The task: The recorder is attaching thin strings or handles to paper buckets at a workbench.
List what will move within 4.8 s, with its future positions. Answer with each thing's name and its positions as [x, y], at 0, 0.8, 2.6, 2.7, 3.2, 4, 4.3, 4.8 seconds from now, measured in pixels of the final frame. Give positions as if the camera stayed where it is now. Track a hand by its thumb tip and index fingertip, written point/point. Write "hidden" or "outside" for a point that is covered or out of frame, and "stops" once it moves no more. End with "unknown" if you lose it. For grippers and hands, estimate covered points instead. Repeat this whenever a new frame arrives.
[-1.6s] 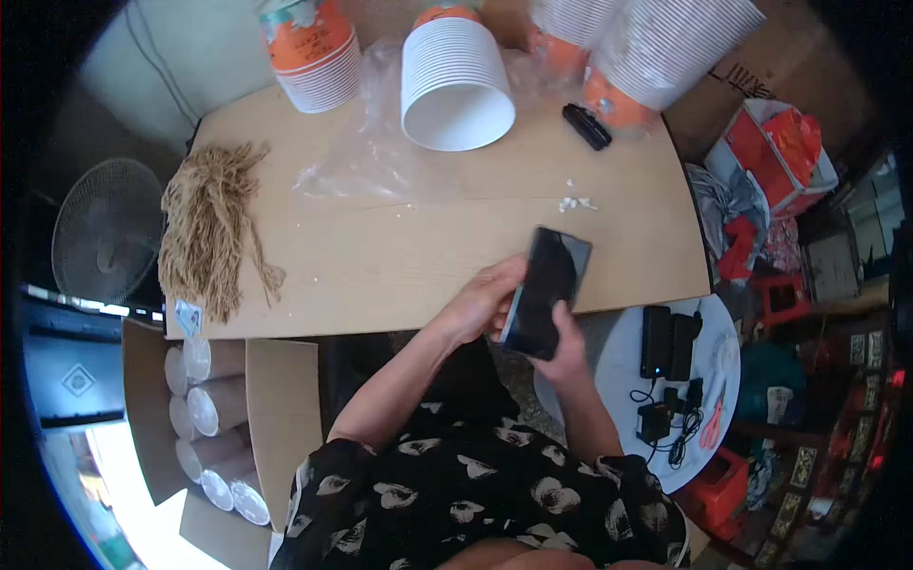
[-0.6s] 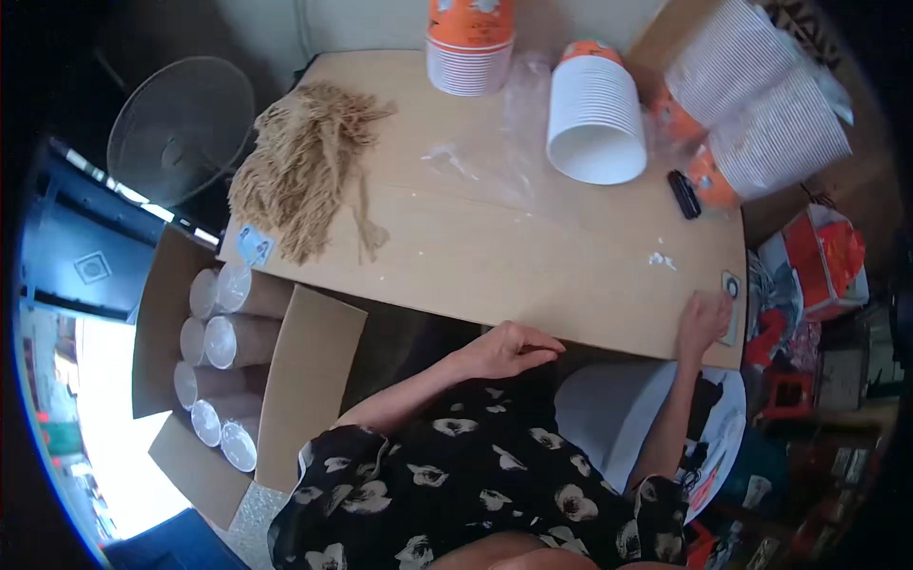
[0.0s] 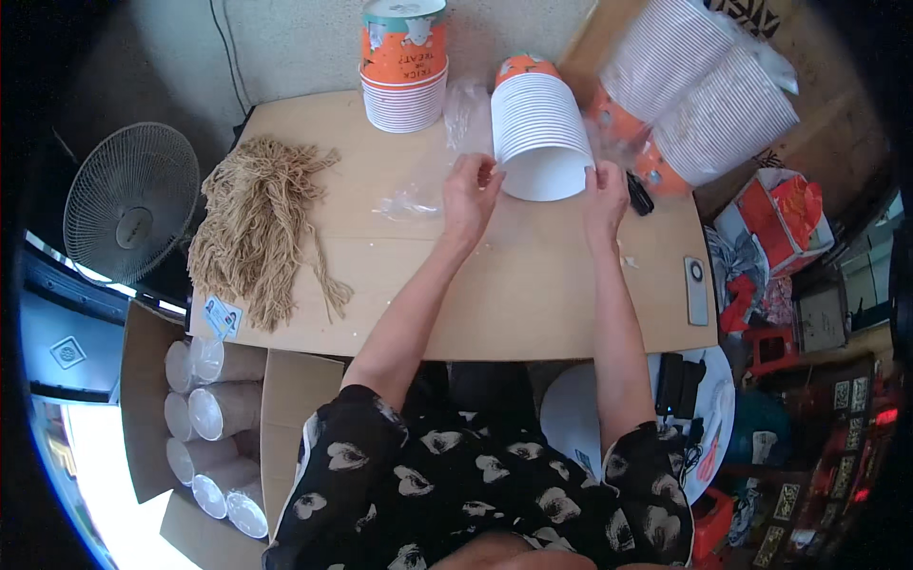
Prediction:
orange Halloween paper bucket: [545, 171] [550, 171] [435, 279] [435, 279] [424, 271] [405, 264] [415, 254] [432, 238]
thin jute string: hidden hidden [390, 378] [412, 388] [640, 475] [481, 389] [482, 369] [497, 355]
left hand: [499, 173]/[491, 166] [515, 183]/[504, 180] [402, 409]/[401, 403] [413, 408]/[413, 402] [372, 252]/[376, 221] [359, 244]/[372, 232] [357, 232]/[373, 216] [371, 239]/[377, 225]
right hand: [588, 169]/[596, 167] [592, 171]/[603, 181] [417, 417]/[404, 393] [428, 416]/[420, 402] [657, 463]/[644, 465] [449, 319]/[454, 313] [464, 298]/[468, 294] [497, 270]/[492, 268]

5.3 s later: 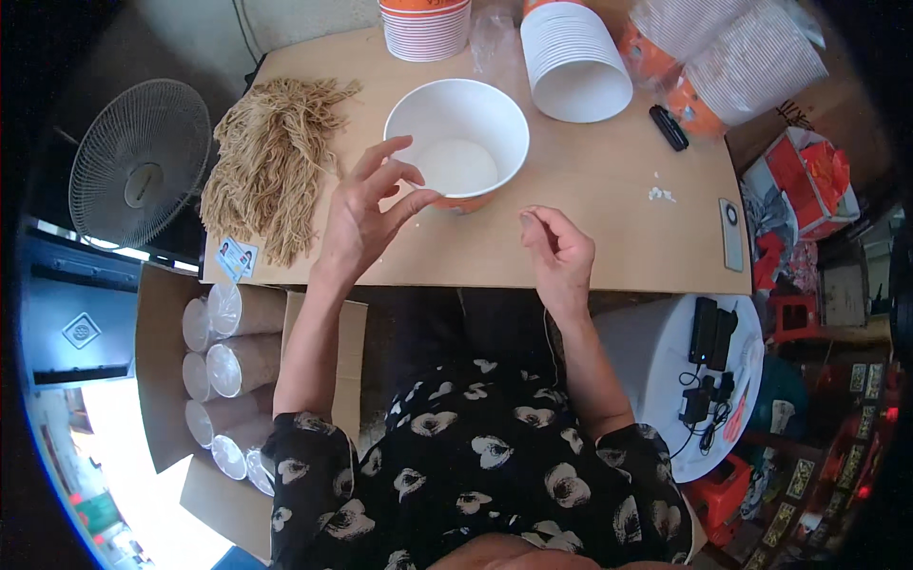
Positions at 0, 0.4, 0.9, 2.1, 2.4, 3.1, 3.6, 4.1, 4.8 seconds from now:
orange Halloween paper bucket: [456, 144] [456, 144] [456, 144] [456, 144] [456, 144] [465, 136] [465, 119] [478, 124] [474, 167]
thin jute string: [545, 319] [494, 232] [493, 248] [496, 214] [493, 211] [491, 202] [522, 169] [558, 238] [552, 184]
left hand: [434, 197]/[417, 180] [424, 208]/[421, 202] [482, 252]/[486, 246] [453, 207]/[455, 183] [447, 185]/[456, 170] [479, 184]/[477, 186] [519, 174]/[514, 183] [542, 191]/[550, 155] [546, 182]/[550, 198]
right hand: [526, 218]/[521, 215] [495, 240]/[496, 243] [488, 261]/[497, 261] [499, 224]/[503, 223] [498, 219]/[501, 218] [491, 209]/[497, 205] [502, 188]/[510, 171] [551, 174]/[546, 160] [565, 187]/[562, 184]

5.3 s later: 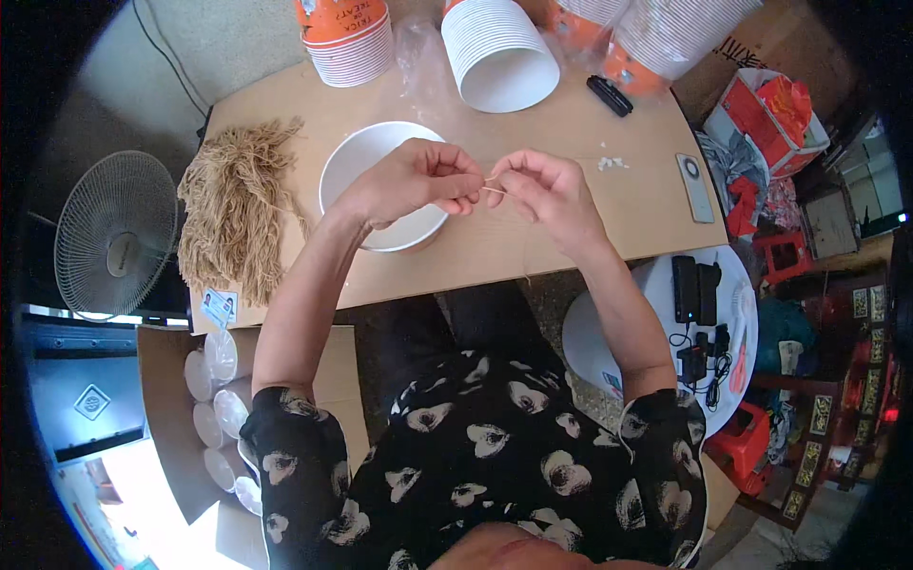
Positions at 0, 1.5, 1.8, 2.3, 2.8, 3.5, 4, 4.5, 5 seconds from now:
left hand: [478, 186]/[482, 187] [472, 188]/[479, 185] [474, 188]/[478, 171] [472, 191]/[477, 168] [472, 191]/[473, 186] [472, 193]/[472, 194] [473, 193]/[475, 190] stops
right hand: [504, 177]/[495, 178] [506, 166]/[499, 159] [493, 167]/[487, 164] [484, 176]/[483, 176] [494, 172]/[492, 174] [516, 173]/[517, 161] [488, 205]/[494, 198] [492, 197]/[489, 200] [501, 190]/[489, 194]

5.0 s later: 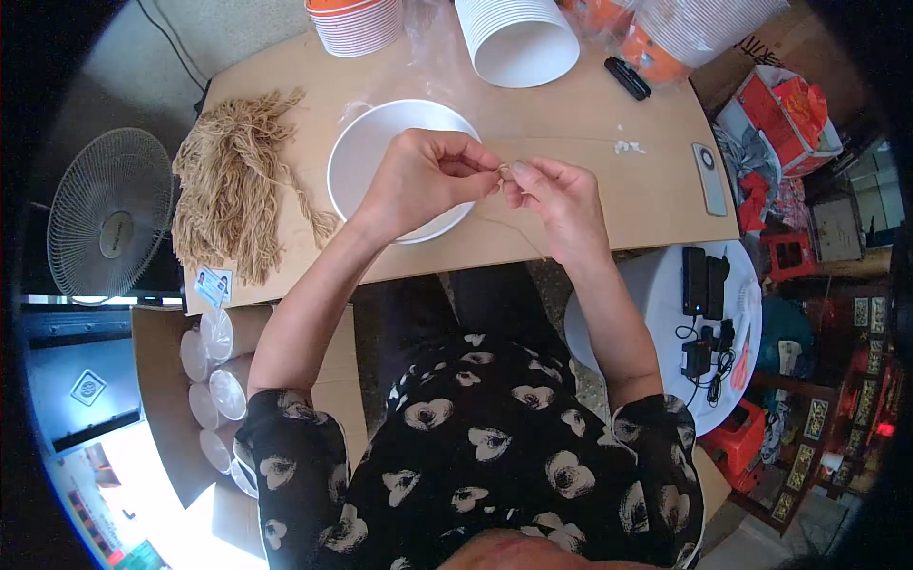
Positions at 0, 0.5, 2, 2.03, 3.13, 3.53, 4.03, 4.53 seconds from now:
thin jute string: [502, 172] [503, 224] [499, 189] [501, 189] [520, 222] [513, 256] [534, 233] [515, 253]
left hand: [492, 179]/[494, 171] [492, 173]/[496, 171] [489, 186]/[486, 181] [490, 186]/[486, 181] [499, 194]/[505, 190] [502, 217]/[503, 205] [488, 234]/[490, 223] [372, 148]/[359, 108]
right hand: [517, 167]/[503, 171] [526, 175]/[517, 164] [512, 181]/[506, 180] [515, 180]/[506, 180] [524, 217]/[513, 186] [516, 236]/[516, 212] [557, 245]/[545, 254] [530, 247]/[526, 225]

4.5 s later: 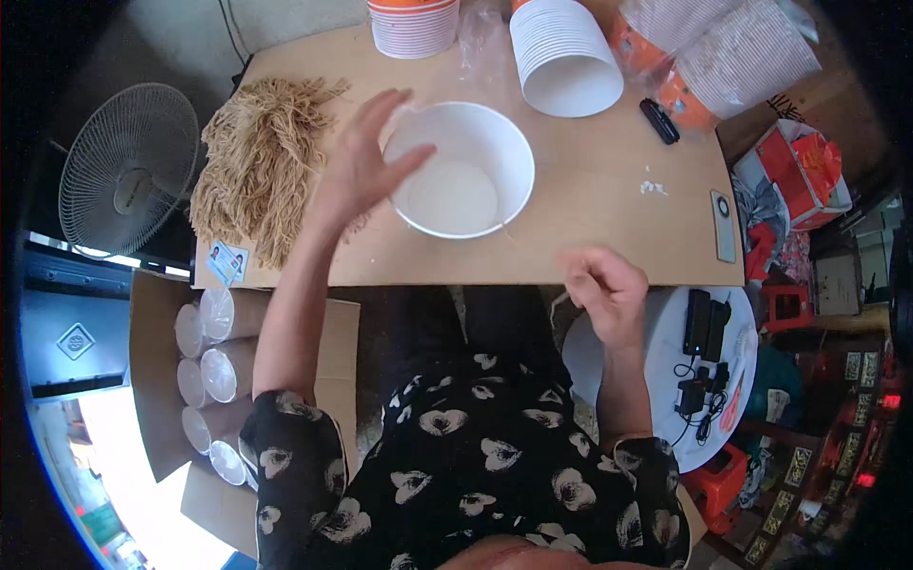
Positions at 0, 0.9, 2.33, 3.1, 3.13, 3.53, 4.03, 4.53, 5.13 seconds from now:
orange Halloween paper bucket: [459, 171] [444, 196] [443, 202] [515, 206] stops
thin jute string: [549, 274] [471, 204] [475, 224] [538, 245] [541, 240] [543, 166] [537, 170] [532, 204] [511, 127]
left hand: [424, 151]/[418, 109] [417, 156]/[434, 135] [436, 152]/[437, 146] [511, 132]/[519, 102] [530, 131]/[536, 97] [512, 174]/[513, 172] [466, 203]/[471, 201] [550, 156]/[555, 153] [520, 156]/[516, 134]
right hand: [564, 270]/[563, 249] [488, 226]/[496, 156] [491, 250]/[497, 190] [604, 179]/[606, 169] [592, 171]/[593, 160] [620, 167]/[613, 164] [653, 122]/[647, 122] [561, 150]/[556, 138] [534, 135]/[529, 119]

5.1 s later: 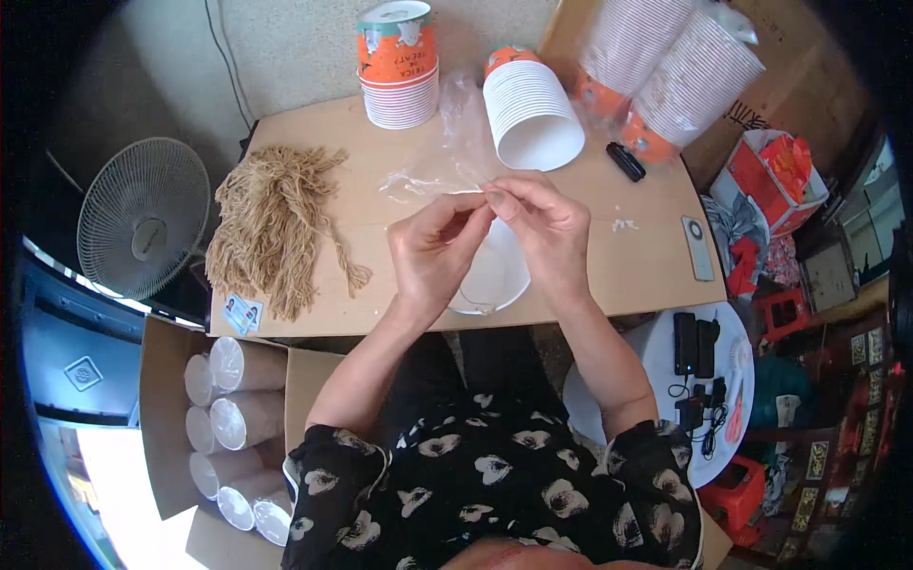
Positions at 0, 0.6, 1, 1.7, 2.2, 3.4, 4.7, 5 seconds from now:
orange Halloween paper bucket: [484, 265] [484, 265] [484, 265] [462, 230] [456, 235] [446, 237] stops
thin jute string: [476, 192] [484, 224] [491, 294] [505, 267] [480, 254] [470, 248] [474, 248] [479, 232]
left hand: [487, 215]/[482, 197] [470, 228]/[467, 226] [452, 220]/[441, 217] [427, 249]/[442, 230] [438, 273]/[473, 243] [419, 277]/[446, 249] [426, 273]/[452, 246] [427, 259]/[454, 228]
right hand: [494, 197]/[490, 184] [496, 233]/[492, 227] [492, 234]/[489, 230] [506, 227]/[505, 224] [490, 250]/[495, 247] [486, 237]/[494, 232] [485, 244]/[492, 237] [491, 234]/[491, 227]

